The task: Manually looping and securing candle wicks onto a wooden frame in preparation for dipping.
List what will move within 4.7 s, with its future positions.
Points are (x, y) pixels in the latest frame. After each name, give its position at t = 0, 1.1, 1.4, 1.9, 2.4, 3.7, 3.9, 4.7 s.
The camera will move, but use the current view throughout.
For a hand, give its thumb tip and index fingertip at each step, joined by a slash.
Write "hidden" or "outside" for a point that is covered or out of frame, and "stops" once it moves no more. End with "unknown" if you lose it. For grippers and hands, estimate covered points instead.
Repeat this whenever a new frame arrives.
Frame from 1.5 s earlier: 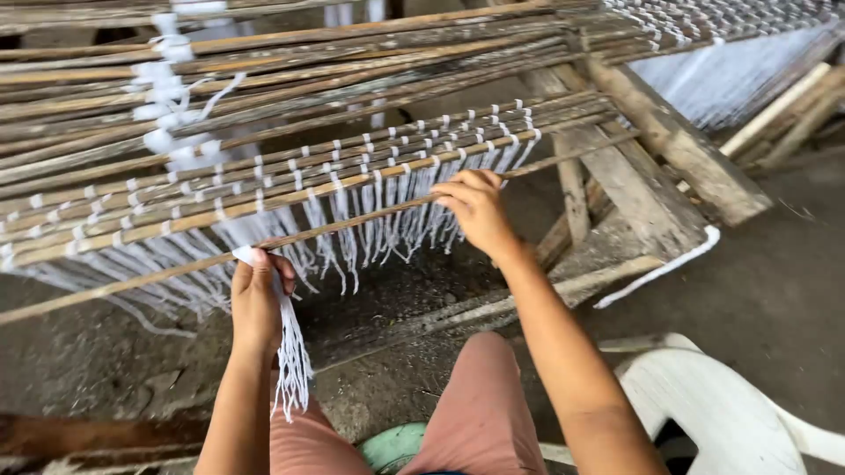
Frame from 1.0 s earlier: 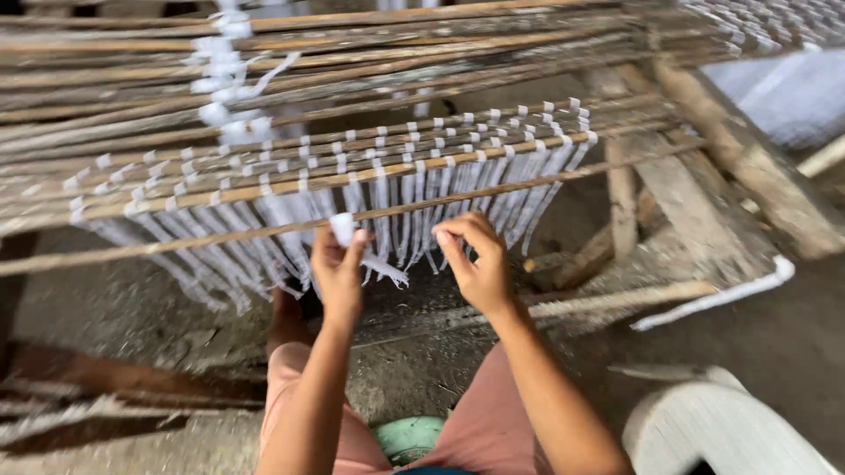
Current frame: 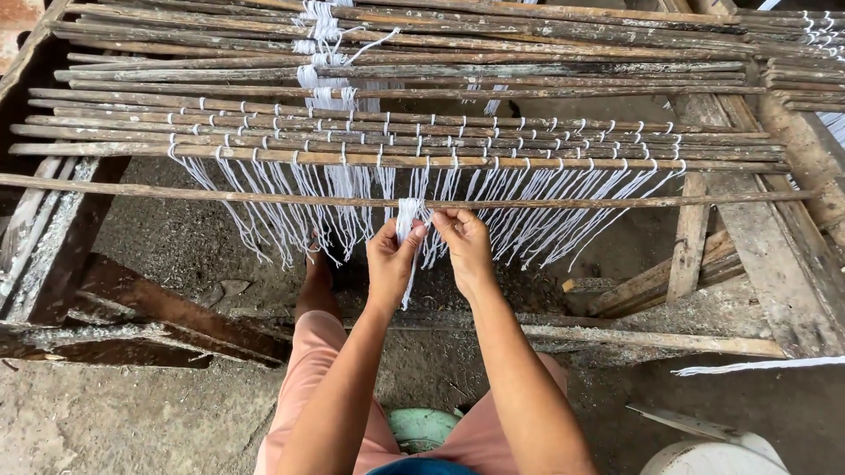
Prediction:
thin wooden rod: (407, 203) (419, 211) (419, 212) (423, 214) (394, 206) (416, 206) stops
bundle of white wicks: (412, 237) (384, 248) (386, 244) (383, 244) (391, 239) (384, 241) (384, 241) (384, 231)
left hand: (425, 226)/(422, 229) (385, 209)/(391, 218) (385, 210)/(395, 216) (385, 216)/(392, 218) (389, 220)/(388, 215) (380, 223)/(390, 231) (378, 222)/(387, 229) (382, 225)/(386, 223)
right hand: (434, 214)/(435, 210) (522, 211)/(503, 222) (638, 212)/(614, 222) (668, 203)/(635, 218) (497, 306)/(500, 320) (406, 219)/(405, 222) (425, 213)/(420, 212) (391, 225)/(394, 217)

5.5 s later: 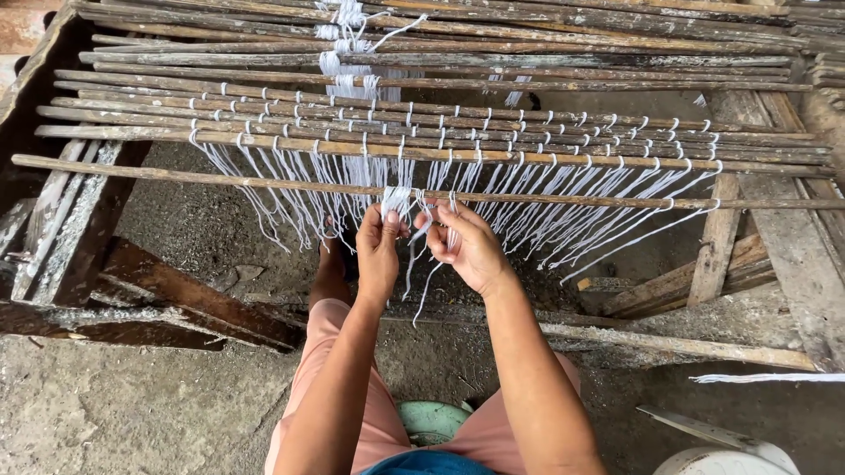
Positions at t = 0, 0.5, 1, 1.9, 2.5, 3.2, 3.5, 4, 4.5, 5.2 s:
bundle of white wicks: (396, 224) (384, 230) (385, 233) (395, 236) (394, 230) (397, 227) (396, 229) (364, 221) (364, 221) (372, 224)
left hand: (391, 213)/(398, 215) (386, 212)/(390, 225) (387, 213)/(392, 227) (394, 221)/(403, 221) (390, 220)/(397, 229) (400, 223)/(403, 239) (396, 221)/(404, 227) (363, 206)/(376, 220) (369, 210)/(383, 223) (369, 223)/(379, 220)
right hand: (440, 208)/(428, 202) (573, 208)/(554, 220) (600, 216)/(558, 232) (417, 210)/(416, 204) (428, 219)/(433, 207) (414, 222)/(417, 210) (446, 210)/(440, 213) (508, 203)/(489, 212) (534, 212)/(500, 228) (401, 248)/(399, 243)

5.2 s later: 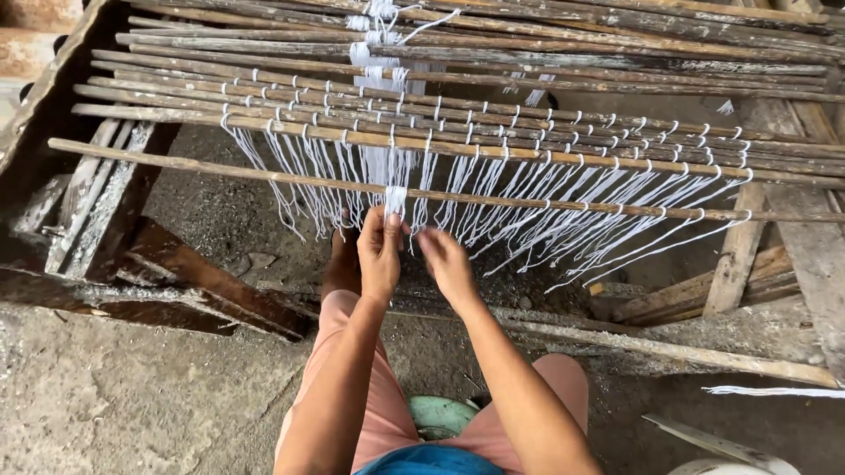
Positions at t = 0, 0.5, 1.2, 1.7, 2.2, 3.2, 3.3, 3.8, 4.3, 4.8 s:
bundle of white wicks: (395, 218) (395, 224) (371, 222) (371, 219) (376, 230) (377, 234) (374, 225) (354, 221) (356, 218) (348, 217)
left hand: (392, 216)/(402, 215) (392, 214)/(402, 214) (357, 194)/(364, 197) (368, 201)/(377, 204) (372, 205)/(383, 213) (369, 212)/(375, 208) (369, 212)/(375, 210) (344, 201)/(350, 202) (366, 200)/(370, 202) (346, 188)/(348, 191)
right hand: (420, 243)/(418, 238) (413, 215)/(413, 204) (461, 202)/(453, 205) (504, 191)/(470, 208) (444, 290)/(441, 301) (389, 231)/(390, 225) (373, 207)/(377, 199) (369, 202)/(375, 199) (385, 194)/(388, 189) (410, 190)/(417, 186)

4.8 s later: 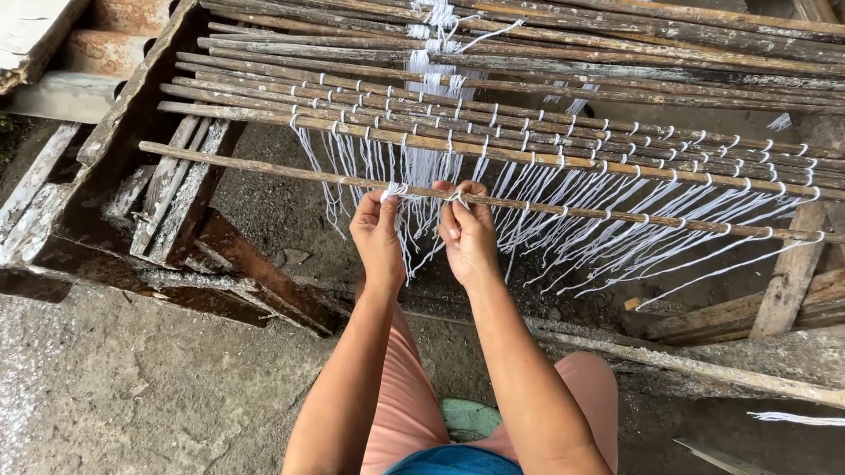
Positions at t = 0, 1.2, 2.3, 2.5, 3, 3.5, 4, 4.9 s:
bundle of white wicks: (393, 219) (390, 217) (395, 225) (398, 218) (372, 210) (369, 209) (347, 199) (349, 212)
left hand: (394, 191)/(395, 194) (391, 198)/(400, 204) (395, 209)/(399, 212) (391, 215)/(400, 214) (360, 201)/(372, 206) (363, 192)/(374, 194) (341, 180)/(355, 185) (338, 198)/(350, 197)
right hand: (454, 196)/(462, 192) (474, 207)/(449, 220) (432, 325)/(439, 344) (407, 220)/(403, 212) (387, 198)/(390, 200) (399, 194)/(392, 201) (429, 190)/(394, 200) (405, 307)/(405, 327)

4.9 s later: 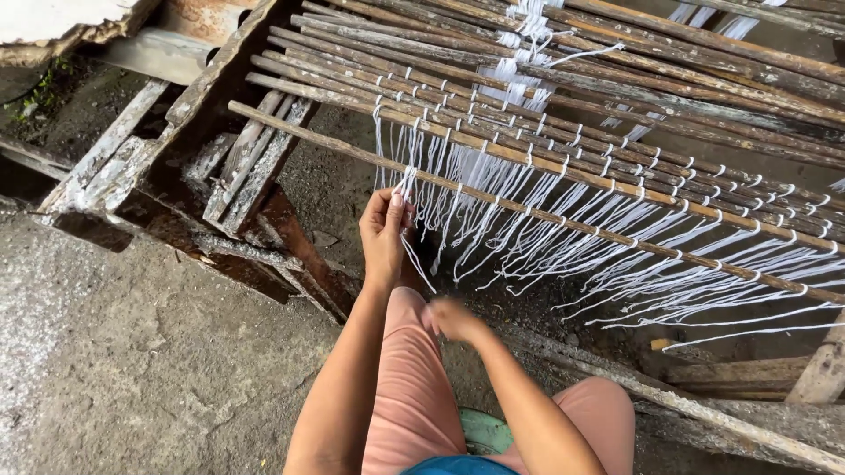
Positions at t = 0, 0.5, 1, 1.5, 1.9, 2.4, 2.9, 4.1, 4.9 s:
thin wooden rod: (554, 219) (554, 219) (554, 219) (554, 219) (554, 219) (554, 219) (554, 219) (558, 212) (559, 190)
bundle of white wicks: (405, 211) (380, 190) (372, 199) (371, 197) (361, 196) (359, 202) (347, 195) (551, 242) (551, 242)
left hand: (397, 196)/(408, 196) (367, 170)/(376, 169) (360, 184)/(369, 184) (358, 192)/(355, 189) (348, 193)/(353, 200) (335, 178)/(339, 187) (335, 182)/(341, 190) (327, 138)/(332, 132) (300, 168)/(284, 123)
right hand: (433, 312)/(430, 331) (431, 201)/(419, 200) (424, 270)/(416, 276) (379, 245)/(366, 232) (378, 202)/(367, 199) (384, 202)/(372, 201) (396, 213)/(387, 208) outside (686, 127)/(681, 114)

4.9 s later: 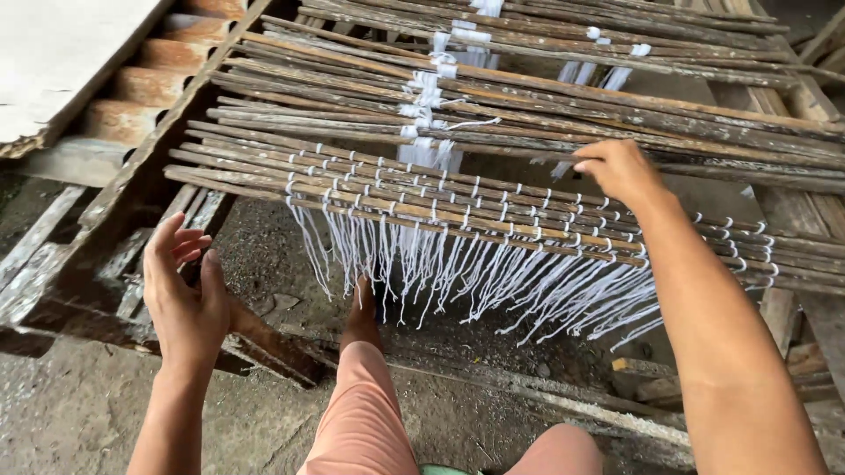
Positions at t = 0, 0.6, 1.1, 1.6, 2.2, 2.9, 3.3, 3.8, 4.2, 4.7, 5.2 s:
thin wooden rod: (495, 145) (483, 193) (469, 249) (460, 258) (476, 257) (481, 260) (482, 260) (491, 262) stops
bundle of white wicks: (429, 152) (439, 62) (449, 336) (399, 306) (447, 289) (450, 281) (450, 290) (448, 285) (436, 282) (436, 279) (430, 277)
left hand: (205, 256)/(182, 219) (297, 75)/(300, 42) (462, 260)/(469, 270) (419, 251)/(431, 258) (484, 290)/(470, 275) (468, 289)/(469, 291) (462, 283)/(464, 289) (472, 284)/(470, 284) (452, 267)/(454, 271) (465, 282)/(469, 276) (456, 276)/(462, 277)

